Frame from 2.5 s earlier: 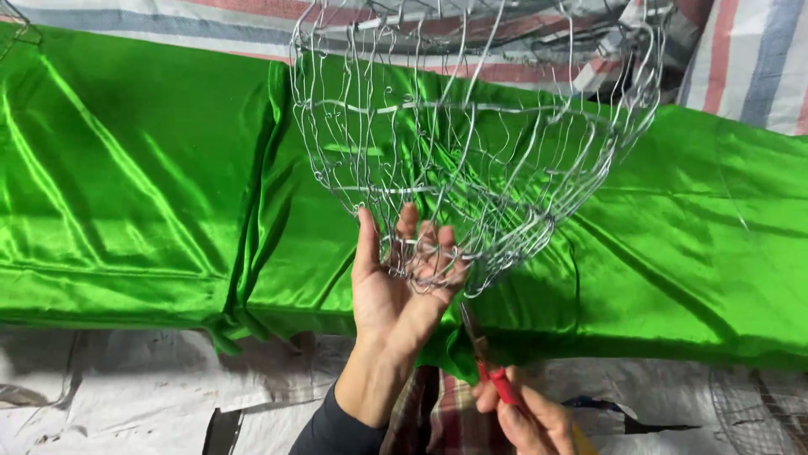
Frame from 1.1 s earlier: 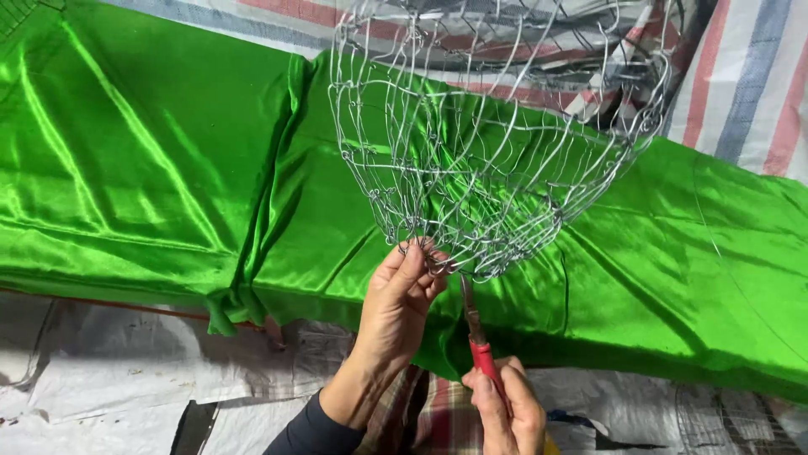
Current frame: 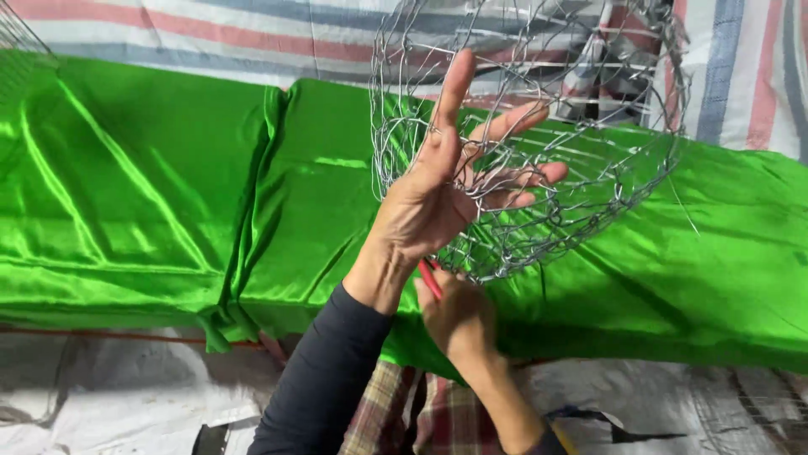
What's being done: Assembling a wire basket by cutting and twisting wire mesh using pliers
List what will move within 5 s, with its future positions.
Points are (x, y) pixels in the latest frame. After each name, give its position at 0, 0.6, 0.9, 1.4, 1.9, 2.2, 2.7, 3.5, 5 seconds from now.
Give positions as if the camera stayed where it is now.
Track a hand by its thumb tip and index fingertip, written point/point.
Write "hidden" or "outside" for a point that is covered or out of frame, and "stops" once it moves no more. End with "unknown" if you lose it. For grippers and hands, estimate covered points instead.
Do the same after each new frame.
silver wire mesh basket: (524, 126) (508, 108) (549, 133) (573, 167) (559, 171) (560, 170) (550, 162) (569, 153) (581, 170)
red-handled pliers: (427, 276) (458, 352) (566, 394) (552, 402) (538, 404) (546, 393) (557, 386) (582, 364) (563, 381)
left hand: (452, 137)/(470, 57) (496, 219)/(502, 136) (477, 206)/(548, 181) (527, 265)/(562, 274) (530, 270)/(556, 282) (506, 295)/(528, 278) (453, 257)/(499, 266) (387, 195)/(377, 181) (484, 166)/(455, 153)
right hand: (422, 286)/(433, 292) (459, 365)/(464, 371) (554, 430)/(528, 422) (540, 454)/outside (532, 452)/(530, 454) (540, 430)/(531, 429) (548, 420)/(539, 411) (570, 393)/(550, 388) (551, 408)/(543, 410)

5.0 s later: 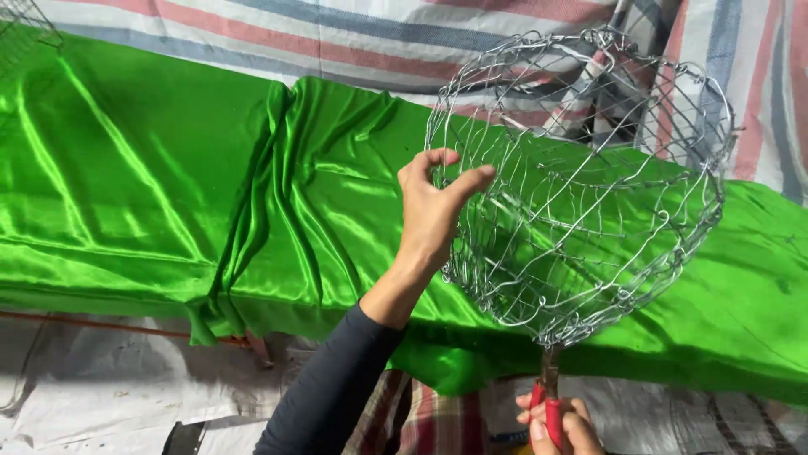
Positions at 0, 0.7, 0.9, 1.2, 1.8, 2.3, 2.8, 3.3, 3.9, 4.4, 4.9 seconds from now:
silver wire mesh basket: (578, 183) (453, 134) (455, 132) (451, 134) (465, 132) (468, 137) (454, 137) (453, 139) (432, 139) (439, 140) (438, 142)
red-handled pliers: (548, 394) (493, 345) (496, 349) (477, 354) (485, 345) (483, 350) (497, 367) (486, 360) (473, 356) (475, 360) (527, 361)
left hand: (484, 172)/(455, 158) (365, 150)/(343, 145) (366, 149)/(342, 143) (366, 149)/(342, 139) (377, 284)/(384, 280) (429, 270)/(436, 267) (450, 281)/(430, 267) (443, 272)/(446, 255) (438, 262)/(436, 274) (442, 265)/(450, 257) (433, 262)/(448, 241)
right hand: (535, 421)/(527, 423) (490, 377)/(481, 371) (492, 390)/(480, 367) (470, 395)/(462, 381) (484, 375)/(469, 380) (481, 381)/(465, 386) (496, 399)/(480, 398) (488, 391)/(473, 387) (472, 381)/(458, 378) (480, 394)/(468, 411) (514, 391)/(516, 394)

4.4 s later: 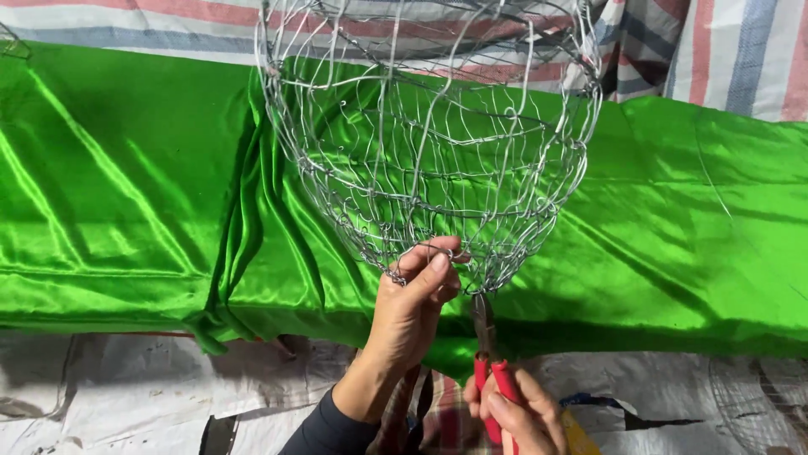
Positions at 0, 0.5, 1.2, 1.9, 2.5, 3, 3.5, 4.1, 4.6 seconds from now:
silver wire mesh basket: (429, 120) (428, 123) (428, 129) (410, 98) (398, 52) (399, 58) (387, 65) (388, 71) (383, 82)
red-handled pliers: (490, 360) (547, 360) (575, 338) (473, 348) (379, 230) (374, 231) (385, 249) (398, 251) (378, 267)
left hand: (444, 262)/(453, 251) (433, 260)/(450, 233) (435, 262)/(451, 250) (402, 223)/(419, 228) (303, 138)/(324, 167) (324, 173)/(331, 188) (331, 189)/(340, 198) (362, 203)/(336, 192) (347, 229)/(308, 229)
right hand: (496, 398)/(485, 414) (534, 395)/(537, 397) (565, 394)/(574, 368) (491, 365)/(471, 370) (372, 261)/(365, 218) (374, 266)/(363, 240) (399, 282)/(374, 231) (399, 284)/(389, 252) (382, 292)/(381, 292)

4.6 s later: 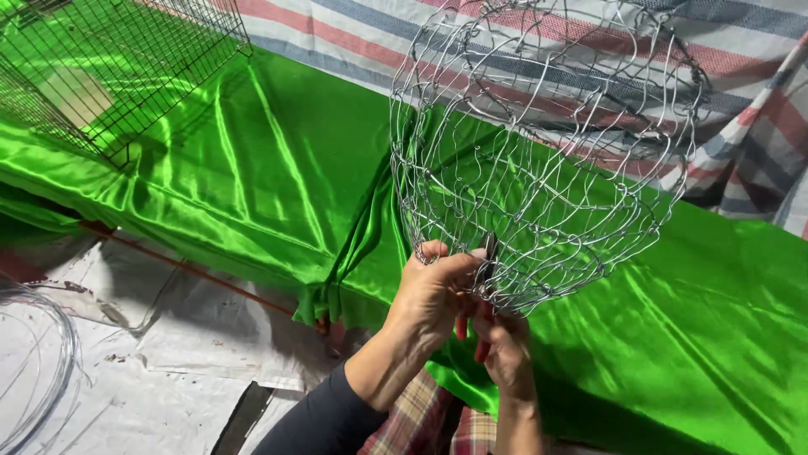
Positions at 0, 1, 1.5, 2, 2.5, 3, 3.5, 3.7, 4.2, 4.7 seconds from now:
silver wire mesh basket: (545, 149) (581, 182) (608, 203) (600, 208) (620, 227) (619, 236) (625, 240) (633, 250) (640, 253) (632, 233)
red-handled pliers: (481, 297) (532, 406) (618, 404) (622, 412) (601, 440) (603, 439) (601, 435) (598, 433) (598, 429) (607, 392)
left hand: (481, 256)/(442, 246) (500, 293)/(479, 268) (532, 319)/(542, 316) (532, 326)/(539, 312) (538, 334)/(536, 325) (532, 334)/(516, 315) (532, 341)/(511, 323) (530, 349)/(509, 329) (532, 347)/(500, 322) (559, 369)/(535, 315)
right hand: (479, 320)/(476, 320) (529, 442)/(522, 436) (608, 438)/(593, 430) (616, 450)/(601, 448) outside outside outside outside outside/(580, 448) (622, 430)/(598, 441)

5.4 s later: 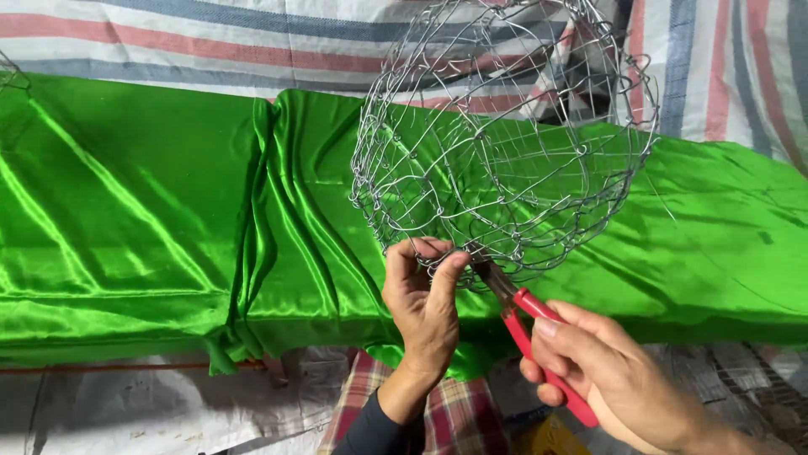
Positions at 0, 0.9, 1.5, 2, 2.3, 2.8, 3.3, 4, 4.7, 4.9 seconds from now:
silver wire mesh basket: (502, 142) (519, 162) (461, 146) (476, 146) (473, 147) (471, 141) (484, 162) (474, 156) (494, 148) (496, 146)
red-handled pliers: (518, 306) (475, 338) (542, 345) (518, 344) (502, 343) (534, 333) (534, 329) (564, 326) (601, 247) (584, 245)
left hand: (461, 255)/(433, 254) (429, 246)/(414, 247) (399, 243)/(384, 247) (441, 257)/(424, 244) (440, 259)/(425, 241) (451, 269)/(431, 256) (469, 281)/(445, 265) (469, 280)/(447, 265) (417, 306)/(407, 276) (358, 263)/(326, 233)
right hand: (539, 324)/(546, 350) (500, 359)/(518, 408) (544, 382)/(527, 369) (524, 385)/(503, 377) (524, 382)/(491, 376) (573, 370)/(527, 363) (554, 371)/(544, 397) (574, 380)/(562, 370) (588, 264)/(602, 267) (579, 257)/(595, 259)

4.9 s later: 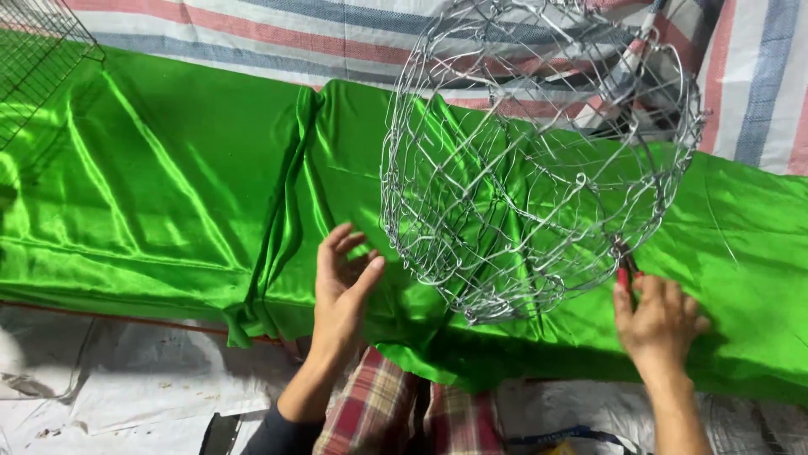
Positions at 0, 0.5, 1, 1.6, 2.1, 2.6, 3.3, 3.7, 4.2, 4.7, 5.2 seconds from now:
silver wire mesh basket: (539, 158) (537, 127) (508, 102) (583, 136) (574, 182) (562, 191) (547, 207) (540, 203) (550, 166) stops
red-handled pliers: (626, 272) (639, 280) (639, 280) (635, 275) (644, 279) (761, 314) outside outside (626, 403) (614, 387) (621, 373)
left hand: (380, 261)/(353, 227) (398, 178)/(365, 127) (424, 133)/(405, 75) (492, 213)/(467, 169) (486, 271)/(451, 226) (446, 308)/(412, 250) (471, 339)/(489, 331) (478, 334)/(480, 346) (490, 269)/(517, 267) (484, 264)/(514, 264) (481, 254)/(514, 256)
right hand: (619, 285)/(636, 289) (677, 196)/(675, 152) (595, 187)/(568, 172) (629, 301)/(651, 287) (639, 288)/(634, 295) (738, 344)/(753, 327) outside outside (589, 430)/(614, 449) (583, 433)/(604, 440) (616, 394)/(639, 419)

